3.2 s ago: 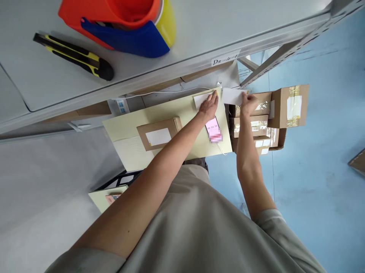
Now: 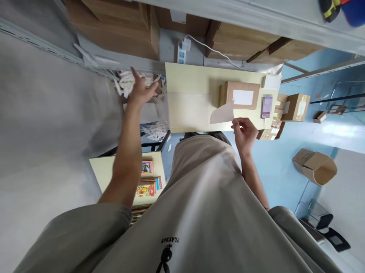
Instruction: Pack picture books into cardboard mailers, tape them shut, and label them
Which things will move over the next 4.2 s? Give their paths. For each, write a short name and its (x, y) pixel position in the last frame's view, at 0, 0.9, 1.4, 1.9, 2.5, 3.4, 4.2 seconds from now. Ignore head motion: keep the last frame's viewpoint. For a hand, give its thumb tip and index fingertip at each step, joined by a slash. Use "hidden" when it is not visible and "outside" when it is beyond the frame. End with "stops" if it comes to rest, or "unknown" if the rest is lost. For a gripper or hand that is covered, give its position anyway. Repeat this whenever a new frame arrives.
white shipping label: (223, 114) (251, 110) (252, 111) (242, 93) (238, 96) stops
left hand: (163, 79)/(144, 64) (249, 109)/(237, 115) (252, 108)/(242, 114) (238, 89)/(230, 93) (235, 93)/(229, 96) (242, 93)/(232, 89) (242, 109)/(230, 97)
right hand: (234, 119)/(233, 123) (262, 112)/(257, 115) (262, 109)/(254, 115) (255, 89)/(250, 96) (245, 94)/(243, 98) (245, 97)/(242, 93) (236, 109)/(238, 96)

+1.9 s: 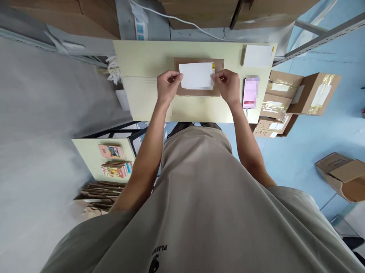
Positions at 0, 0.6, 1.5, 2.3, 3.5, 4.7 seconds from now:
white shipping label: (197, 76) (200, 79) (198, 79) (199, 83) (241, 146) hidden
small cardboard mailer box: (199, 77) (199, 77) (199, 77) (198, 80) (242, 151) (306, 130)
left hand: (186, 70)/(181, 75) (190, 75)/(184, 79) (195, 76)/(186, 71) (202, 97)/(192, 81) (230, 155)/(225, 147) (296, 129)/(297, 118)
right hand: (211, 69)/(213, 79) (210, 77)/(213, 83) (211, 81)/(210, 76) (198, 97)/(204, 80) (251, 155)/(255, 145) (292, 137)/(291, 140)

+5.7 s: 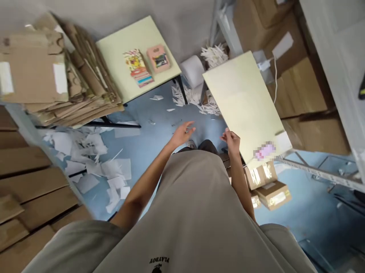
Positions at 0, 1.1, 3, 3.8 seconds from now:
pink picture book: (159, 58) (159, 66) (139, 22) (176, 37)
stack of colourful picture books: (137, 67) hidden (146, 33) (146, 33)
right hand: (226, 127)/(223, 136) (160, 68)/(163, 68) (134, 17)/(147, 24) (175, 37)/(184, 52)

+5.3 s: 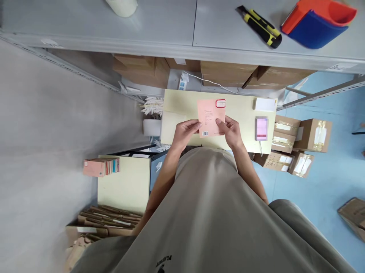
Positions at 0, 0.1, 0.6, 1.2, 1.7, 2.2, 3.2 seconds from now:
pink picture book: (212, 118) (211, 117) (210, 114) (212, 119) (210, 122) (212, 122) (222, 117)
left hand: (203, 122)/(203, 122) (204, 122)/(203, 121) (213, 127)/(211, 120) (204, 124)/(202, 120) (202, 124)/(199, 124) (202, 124)/(200, 122) (217, 131)/(224, 129)
right hand: (216, 119)/(212, 118) (216, 119)/(211, 118) (211, 123)/(209, 119) (218, 121)/(214, 122) (220, 124)/(214, 124) (226, 122)/(219, 122) (212, 123)/(211, 124)

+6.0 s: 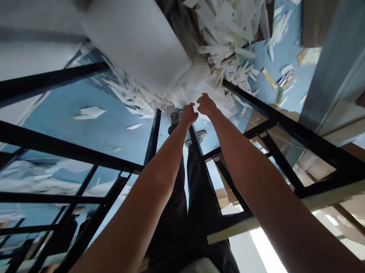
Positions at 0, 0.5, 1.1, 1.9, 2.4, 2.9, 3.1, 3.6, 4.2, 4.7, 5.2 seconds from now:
pink picture book: hidden hidden (317, 202) (317, 202) (317, 202) (317, 202) (317, 202) (317, 202) (317, 202) (313, 203) (325, 201)
white foam wrapping sheet: (191, 89) (197, 93) (195, 102) hidden outside (296, 249) (270, 215) (259, 201) (262, 207) (264, 213) (262, 210)
left hand: (196, 113)/(197, 104) (190, 109)/(190, 99) (184, 122)/(180, 119) unknown
right hand: (198, 109)/(196, 102) (202, 103)/(199, 101) (206, 114)/(205, 105) unknown

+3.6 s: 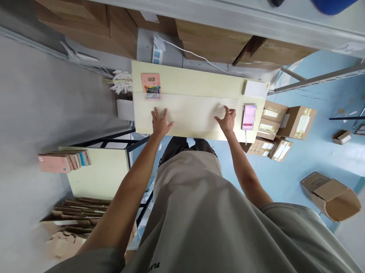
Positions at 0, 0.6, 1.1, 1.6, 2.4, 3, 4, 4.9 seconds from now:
pink picture book: (151, 86) (151, 86) (150, 86) (152, 80) (218, 114) (215, 114) (214, 114) (213, 110)
white foam wrapping sheet: (187, 114) (185, 114) (186, 115) (189, 116) (184, 113) (182, 114) (174, 112) (174, 110)
left hand: (177, 124)/(166, 109) (165, 121)/(166, 112) (150, 93)/(148, 90) (149, 78)/(146, 79) (214, 111)/(209, 114) (211, 112)/(207, 113) (210, 114)/(207, 115) (221, 118)/(214, 115)
right hand: (216, 116)/(225, 106) (182, 109)/(184, 111) (157, 99)/(162, 108) (158, 99)/(161, 107) (225, 116)/(223, 122) (230, 125)/(229, 128) (218, 108)/(220, 108) (214, 105)/(213, 110)

